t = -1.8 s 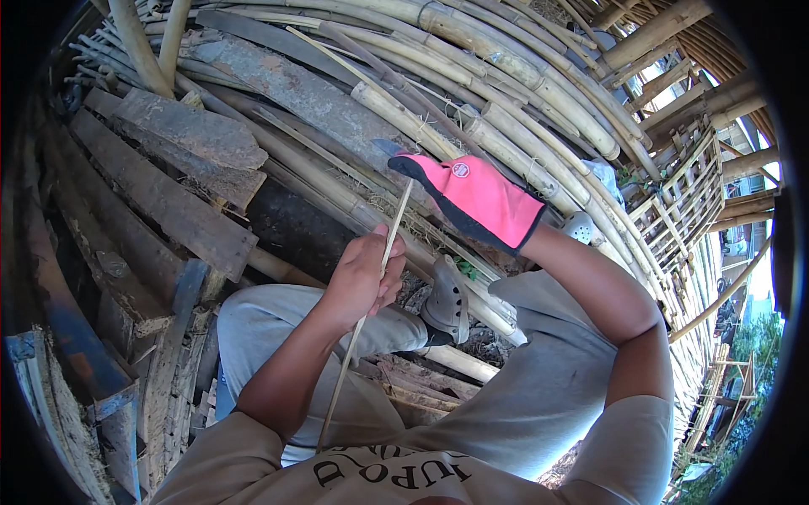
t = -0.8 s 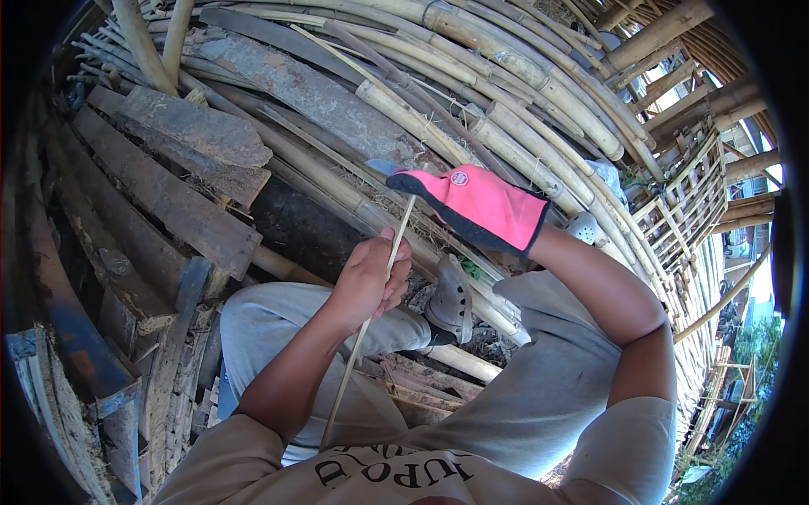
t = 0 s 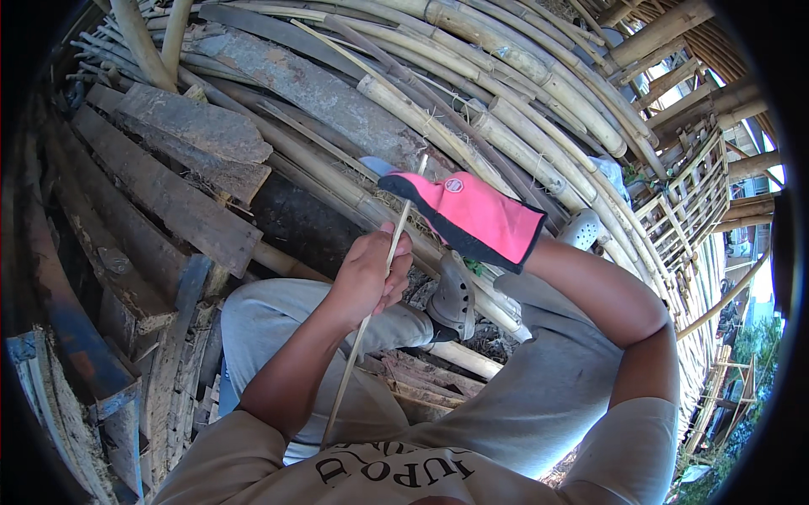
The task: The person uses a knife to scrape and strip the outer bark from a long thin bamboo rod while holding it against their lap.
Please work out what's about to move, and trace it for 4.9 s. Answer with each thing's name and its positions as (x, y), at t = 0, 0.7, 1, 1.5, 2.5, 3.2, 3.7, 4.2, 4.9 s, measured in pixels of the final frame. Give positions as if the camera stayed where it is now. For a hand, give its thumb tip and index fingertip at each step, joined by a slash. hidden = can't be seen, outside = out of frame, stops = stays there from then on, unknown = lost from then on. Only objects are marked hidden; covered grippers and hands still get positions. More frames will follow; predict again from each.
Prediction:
thin bamboo strip: (373, 303) (378, 303) (376, 302) (374, 301) (376, 303) (413, 317) (379, 307) (378, 311) (379, 314)
knife with steel blade: (379, 168) (367, 198) (385, 156) (400, 144) (454, 141) (488, 113) (419, 155) (429, 144) (424, 146)
right hand: (436, 194)/(402, 159) (414, 208)/(435, 223) (428, 192)/(429, 185) (451, 195)/(419, 143) (467, 153)/(488, 165) (503, 137)/(501, 123) (450, 182)/(443, 183) (468, 181)/(444, 153) (456, 188)/(430, 160)

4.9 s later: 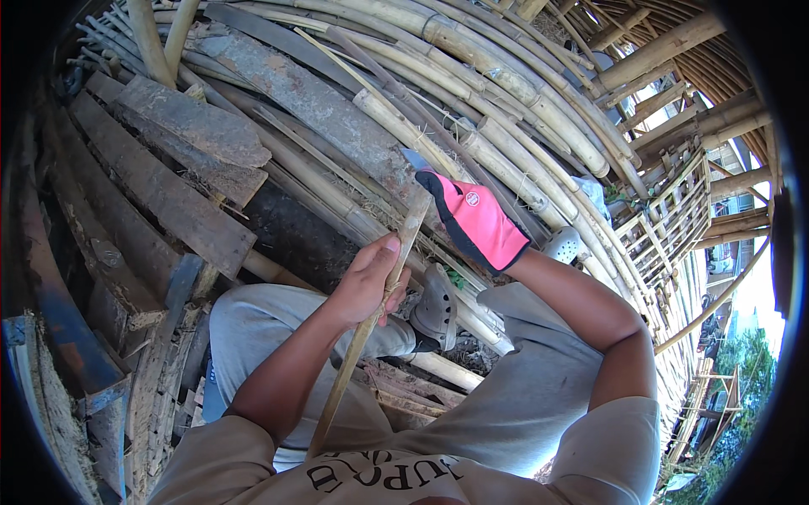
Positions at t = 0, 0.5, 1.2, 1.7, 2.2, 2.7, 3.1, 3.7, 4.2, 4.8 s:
knife with steel blade: (417, 162) (422, 169) (376, 215) (380, 194) (388, 164) (397, 160) (387, 170) (396, 170) (410, 159) (383, 184)
left hand: (397, 234)/(412, 255) (400, 237)/(414, 261) (396, 227)/(413, 252) (387, 222)/(402, 249) (387, 220)/(402, 248) (386, 220)/(399, 249) (387, 220)/(402, 245) (384, 229)/(397, 252) (388, 231)/(400, 254) (384, 226)/(395, 249)
right hand: (445, 202)/(422, 175) (439, 206)/(427, 184) (407, 229)/(417, 251) (426, 213)/(401, 196) (433, 200)/(402, 177) (426, 196)/(417, 199) (422, 205)/(424, 201) (441, 208)/(417, 176) (444, 208)/(425, 183) (431, 213)/(398, 183)

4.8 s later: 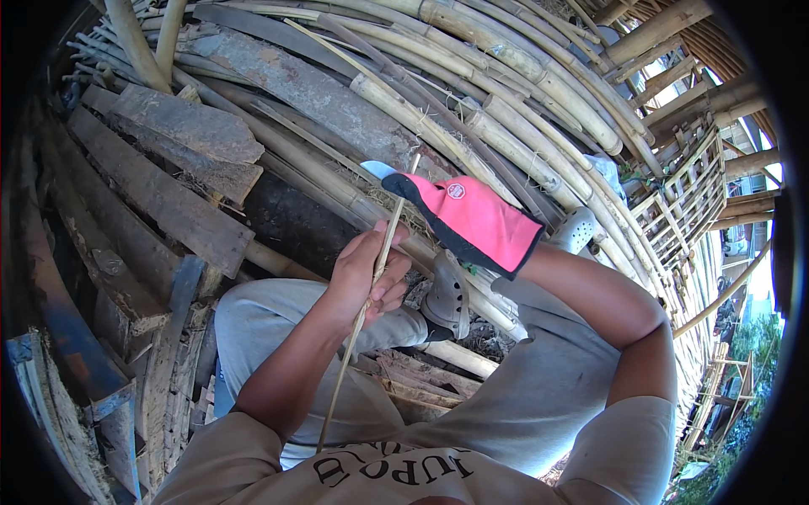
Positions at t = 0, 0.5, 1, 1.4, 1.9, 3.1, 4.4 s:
knife with steel blade: (380, 170) (375, 156) (387, 148) (359, 227) (441, 144) (404, 139) (377, 173)
right hand: (434, 198)/(396, 168) (413, 197)/(396, 182) (429, 187)/(426, 201) (392, 234)/(421, 218) (461, 158)/(474, 149) (435, 177)/(432, 173) (425, 208)/(411, 195)

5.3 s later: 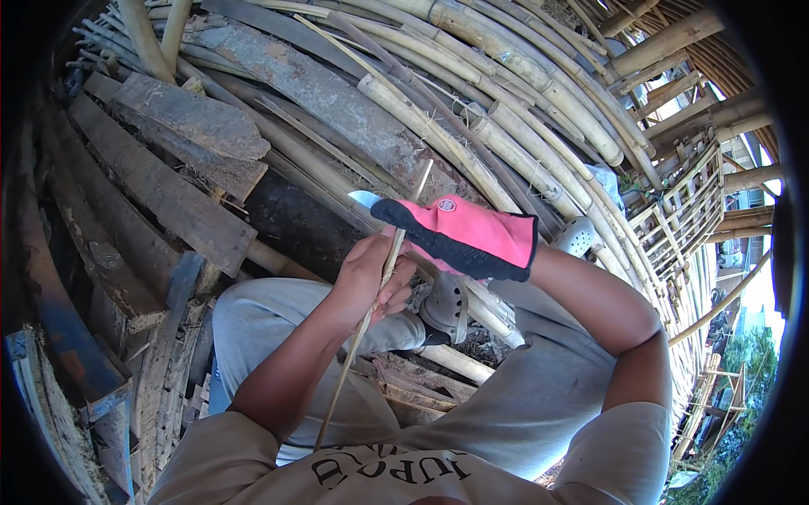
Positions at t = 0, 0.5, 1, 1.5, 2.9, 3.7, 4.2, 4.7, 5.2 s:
thin bamboo strip: (372, 307) (373, 308) (372, 309) (374, 308) (395, 329) (420, 330) (419, 329) (408, 323) (409, 320)
knife with steel blade: (367, 199) (380, 198) (382, 204) (376, 224) (462, 251) (432, 279) (465, 215) (409, 260) (403, 268)
left hand: (393, 218)/(400, 250) (392, 220)/(409, 244) (391, 224)/(405, 254) (399, 219)/(414, 243) (438, 250)/(433, 282) (440, 277)/(441, 305) (439, 266)/(443, 305) (424, 263)/(431, 300) (422, 272)/(430, 300)
right hand: (409, 203)/(411, 235) (427, 213)/(420, 214) (413, 243)/(428, 234) (427, 233)/(434, 263) (487, 268)/(514, 265) (453, 290)/(496, 279) (506, 219)/(504, 218) (453, 259)/(469, 269) (446, 270)/(456, 259)

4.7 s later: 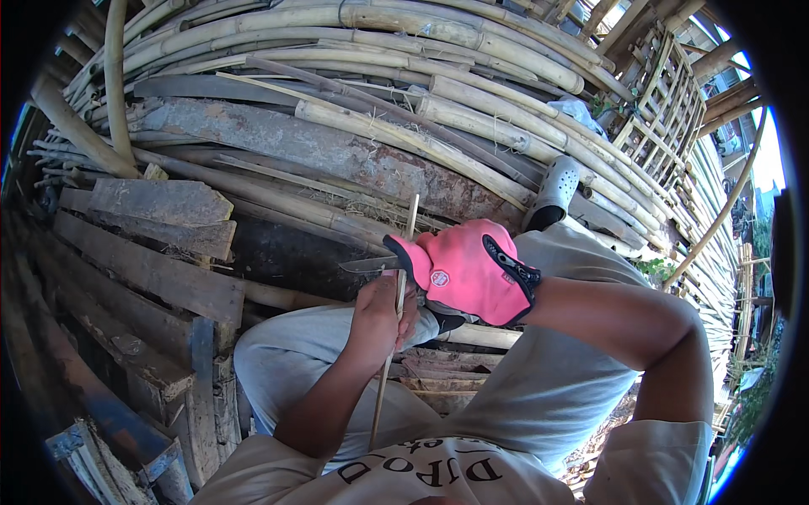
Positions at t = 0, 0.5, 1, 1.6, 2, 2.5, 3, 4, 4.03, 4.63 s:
thin bamboo strip: (396, 322) (396, 319) (381, 324) (384, 321) (369, 321) (385, 323) (394, 323) (371, 325) (372, 325) (392, 329)
knife with steel blade: (375, 264) (377, 272) (416, 155) (368, 278) (415, 156) (366, 262) (377, 261) (382, 223) (373, 244) (476, 133)
left hand: (392, 262)/(411, 294) (393, 271)/(410, 295) (375, 262)/(394, 295) (385, 270)/(396, 300) (371, 259)/(385, 290) (382, 272)/(398, 303) (384, 265)/(402, 295) (363, 256)/(381, 285) (364, 256)/(381, 286) (384, 269)/(402, 303)
right hand: (415, 250)/(439, 253) (418, 261)/(427, 247) (434, 165)/(454, 183) (394, 249)/(430, 253) (443, 173)/(449, 163) (404, 215)/(434, 230) (430, 243)/(424, 221) (441, 193)/(440, 180) (421, 226)/(423, 216) (493, 120)/(500, 136)

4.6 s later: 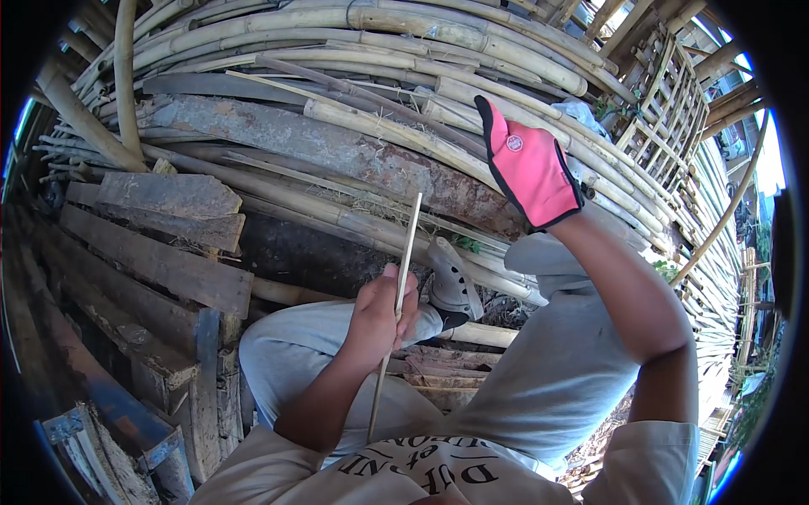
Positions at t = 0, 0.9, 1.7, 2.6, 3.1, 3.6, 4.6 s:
knife with steel blade: (478, 131) (394, 186) (372, 225) (375, 200) (366, 220) (369, 232) (354, 256)
right hand: (493, 119)/(501, 135) (443, 229)/(410, 199) (426, 249)/(388, 220) (414, 240)/(417, 249) (414, 244)/(419, 246) (416, 258)/(413, 251) (409, 267)/(404, 268)

